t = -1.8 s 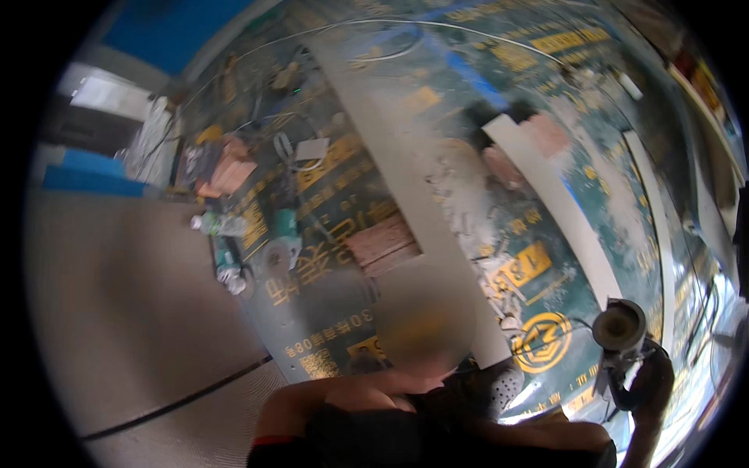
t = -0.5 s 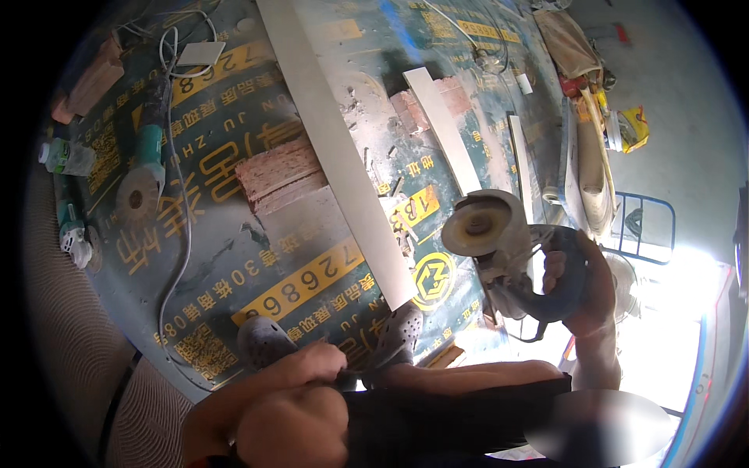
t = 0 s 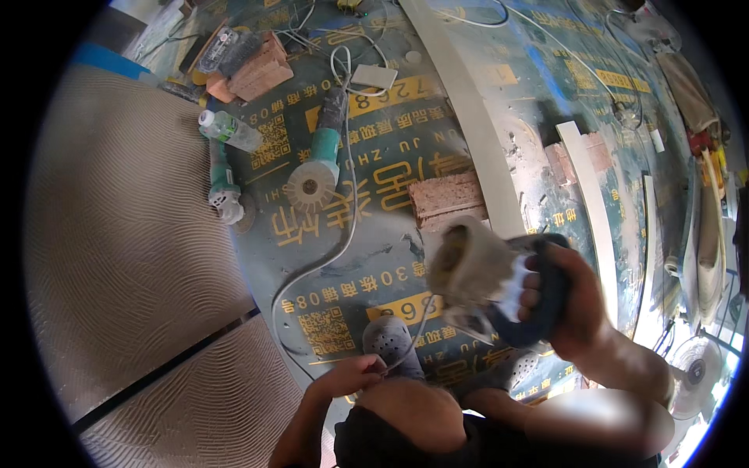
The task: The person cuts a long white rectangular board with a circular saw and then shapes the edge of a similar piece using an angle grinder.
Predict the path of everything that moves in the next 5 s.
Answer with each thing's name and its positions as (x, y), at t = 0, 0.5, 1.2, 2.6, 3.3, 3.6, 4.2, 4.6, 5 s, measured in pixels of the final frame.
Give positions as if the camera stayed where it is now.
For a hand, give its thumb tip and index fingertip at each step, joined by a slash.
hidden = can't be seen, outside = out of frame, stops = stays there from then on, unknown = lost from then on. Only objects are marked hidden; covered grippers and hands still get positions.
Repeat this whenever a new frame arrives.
dark blue handheld circular saw: (497, 287) (307, 292) (322, 275) (394, 299) hidden hidden hidden hidden hidden
green and black angle grinder: (325, 143) (325, 143) (325, 143) (414, 189) (514, 273) (558, 249) (644, 300) (645, 325) (631, 334)
long white rectangular board: (481, 138) (481, 138) (481, 138) (578, 200) (580, 194) stops
left hand: (379, 377)/(384, 371) (327, 384)/(327, 383) (311, 350)/(315, 341) (396, 234)/(403, 157) (528, 302)/(529, 286) (552, 294)/(551, 282) (600, 338)/(609, 307) (612, 364)/(598, 371) (586, 362)/(614, 325)
right hand: (553, 245)/(532, 260) (342, 261)/(331, 273) (357, 259)/(347, 275) (624, 303)/(619, 316) (616, 313)/(619, 298) (563, 319)/(543, 288) (633, 315)/(629, 293) (660, 341)/(654, 307) (646, 339)/(640, 318)

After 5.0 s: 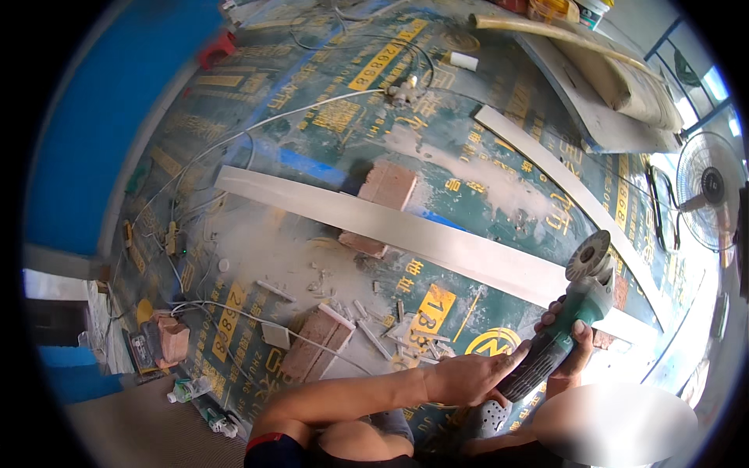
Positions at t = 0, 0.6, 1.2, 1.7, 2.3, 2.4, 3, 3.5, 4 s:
green and black angle grinder: (564, 325) (579, 353) (552, 363) (562, 376) (569, 398) (575, 410) (589, 400) (582, 392) (581, 355)
long white rectangular board: (415, 234) (451, 254) (480, 293) (510, 320) (522, 341) (530, 345) (549, 293) (541, 288) (537, 289)
left hand: (505, 407)/(525, 343) (420, 269)/(435, 221) (411, 275)/(429, 243) (470, 321)/(492, 294) (490, 343)/(509, 321) (494, 344)/(513, 322) (517, 291)/(538, 269) stops
right hand: (581, 324)/(564, 298) (579, 354)/(579, 341) (534, 372)/(544, 355) (542, 387)/(555, 362) (560, 397)/(567, 389) (570, 406)/(575, 401) (585, 397)/(590, 391) (570, 392)/(577, 385) (571, 359)/(588, 349)

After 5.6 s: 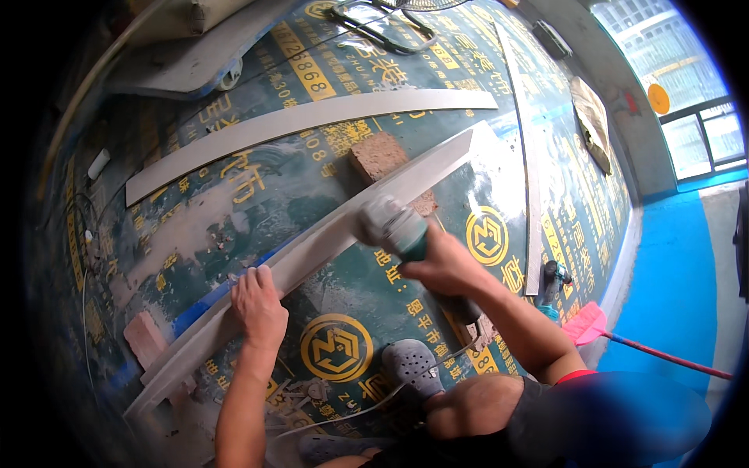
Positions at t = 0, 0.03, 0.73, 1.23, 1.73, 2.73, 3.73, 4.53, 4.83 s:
green and black angle grinder: (411, 246) (403, 251) (462, 213) (449, 217) (482, 188) (444, 222) (485, 267) (410, 292) (394, 316)
long white rectangular board: (301, 261) (302, 260) (310, 254) (322, 244) (324, 238) (322, 239) (334, 216) (270, 281) (264, 288)
left hand: (270, 289)/(266, 277) (269, 288)/(266, 277) (274, 292)/(266, 281) (270, 295)/(259, 279) (269, 298)/(257, 282) (268, 296)/(259, 283) (328, 226)/(316, 215) (149, 400)/(142, 402) (178, 390)/(149, 373)
right hand: (406, 268)/(422, 233) (400, 275)/(416, 240) (450, 230)/(466, 208) (441, 234)/(453, 210) (468, 198)/(477, 180) (436, 240)/(451, 216) (472, 281)/(472, 253) (405, 313)/(408, 285) (389, 339)/(388, 301)

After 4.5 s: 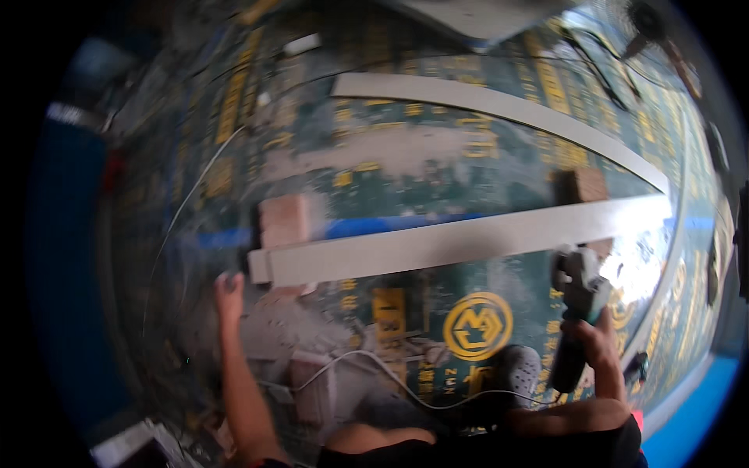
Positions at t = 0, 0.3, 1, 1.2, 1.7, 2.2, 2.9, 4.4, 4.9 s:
green and black angle grinder: (579, 310) (564, 323) (552, 324) (565, 314) (561, 276) (584, 262) (635, 249) (634, 249) (581, 269)
long white rectangular board: (468, 240) (458, 242) (515, 230) (520, 232) (530, 224) (524, 228) (556, 224) (545, 223) (533, 227)
left hand: (237, 275)/(226, 273) (287, 285)/(265, 255) (307, 276)/(297, 239) (321, 276)/(311, 238) (307, 272)/(296, 238) (297, 271)/(285, 238) (300, 268)/(284, 240) (286, 276)/(275, 245) (300, 277)/(288, 243)
right hand: (571, 325)/(576, 304) (554, 339)/(561, 309) (534, 337)/(547, 296) (545, 327)/(565, 292) (551, 297)/(571, 274) (574, 280)/(591, 261) (624, 256)/(634, 243) (623, 258)/(629, 244) (573, 289)/(589, 264)

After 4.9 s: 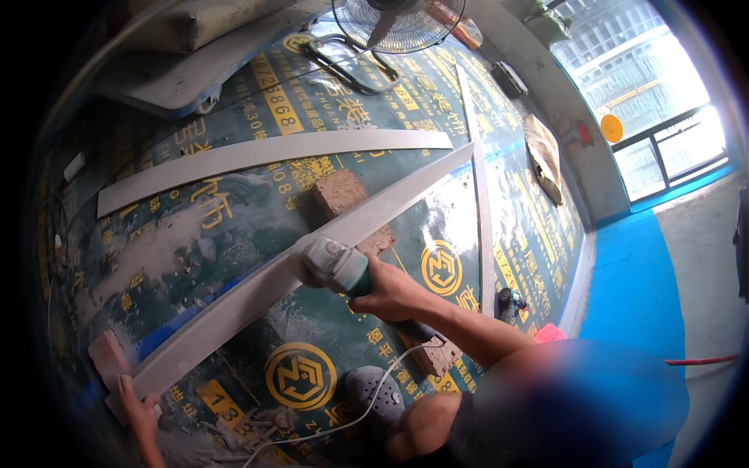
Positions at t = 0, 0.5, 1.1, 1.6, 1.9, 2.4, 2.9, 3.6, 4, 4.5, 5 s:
green and black angle grinder: (357, 278) (399, 250) (290, 326) (328, 295) (339, 300) (257, 352) (321, 321) (217, 389) (197, 386) (203, 387) (180, 394)
long white rectangular board: (298, 262) (302, 266) (283, 270) (272, 283) (268, 287) (267, 284) (254, 294) (238, 301) (227, 300) (228, 309) (200, 334)
left hand: (149, 403)/(123, 376) (152, 399)/(129, 373) (155, 393)/(135, 377) (156, 393)/(137, 375) (158, 392)/(137, 373) (160, 391)/(138, 371) (166, 383)/(143, 360) (151, 372)/(139, 359) (148, 375)/(141, 355) (159, 378)/(149, 361) (155, 381)/(145, 361)
right hand: (356, 301)/(366, 268) (384, 272)/(391, 239) (295, 351)/(305, 312) (322, 325)/(335, 286) (323, 325)/(334, 285) (262, 380)/(267, 336) (312, 346)/(308, 302) (215, 419)/(211, 370) (196, 416)/(192, 367) (201, 415)/(201, 365) (179, 419)/(182, 375)

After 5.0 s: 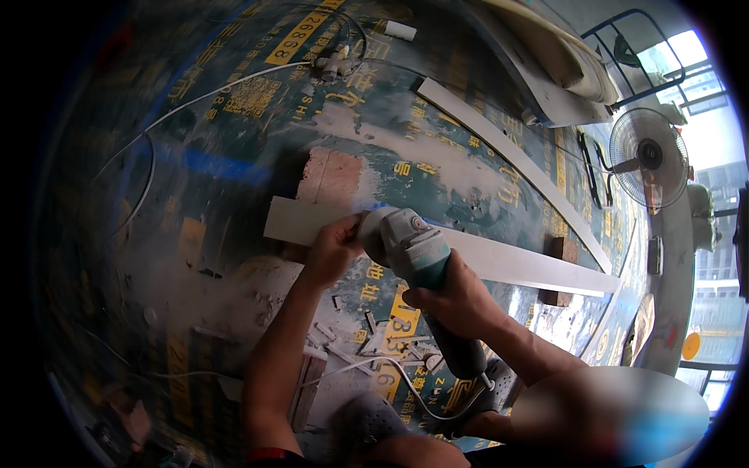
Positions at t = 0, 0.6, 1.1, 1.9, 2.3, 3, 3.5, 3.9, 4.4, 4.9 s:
green and black angle grinder: (431, 278) (425, 270) (452, 277) (515, 290) (495, 287) (499, 285) (553, 293) (568, 288) (503, 296) (465, 295)
long white rectangular board: (497, 259) (494, 258) (503, 262) (508, 262) (513, 264) (513, 263) (509, 265) (507, 262) (517, 263) (505, 259)
left hand: (370, 243)/(381, 221) (372, 245)/(383, 222) (371, 245)/(377, 224) (356, 246)/(364, 223) (352, 244)/(360, 221) (345, 241)/(354, 220) (342, 240)/(353, 221) (348, 228)/(354, 206) (355, 227)/(356, 212) (357, 229)/(357, 217)
right hand: (410, 295)/(438, 267) (401, 286)/(430, 262) (431, 290)/(453, 263) (496, 292)/(503, 275) (479, 296)/(489, 277) (486, 296)/(503, 283) (537, 294)/(540, 288) (558, 288)/(558, 282) (491, 308)/(507, 286) (451, 310)/(477, 290)

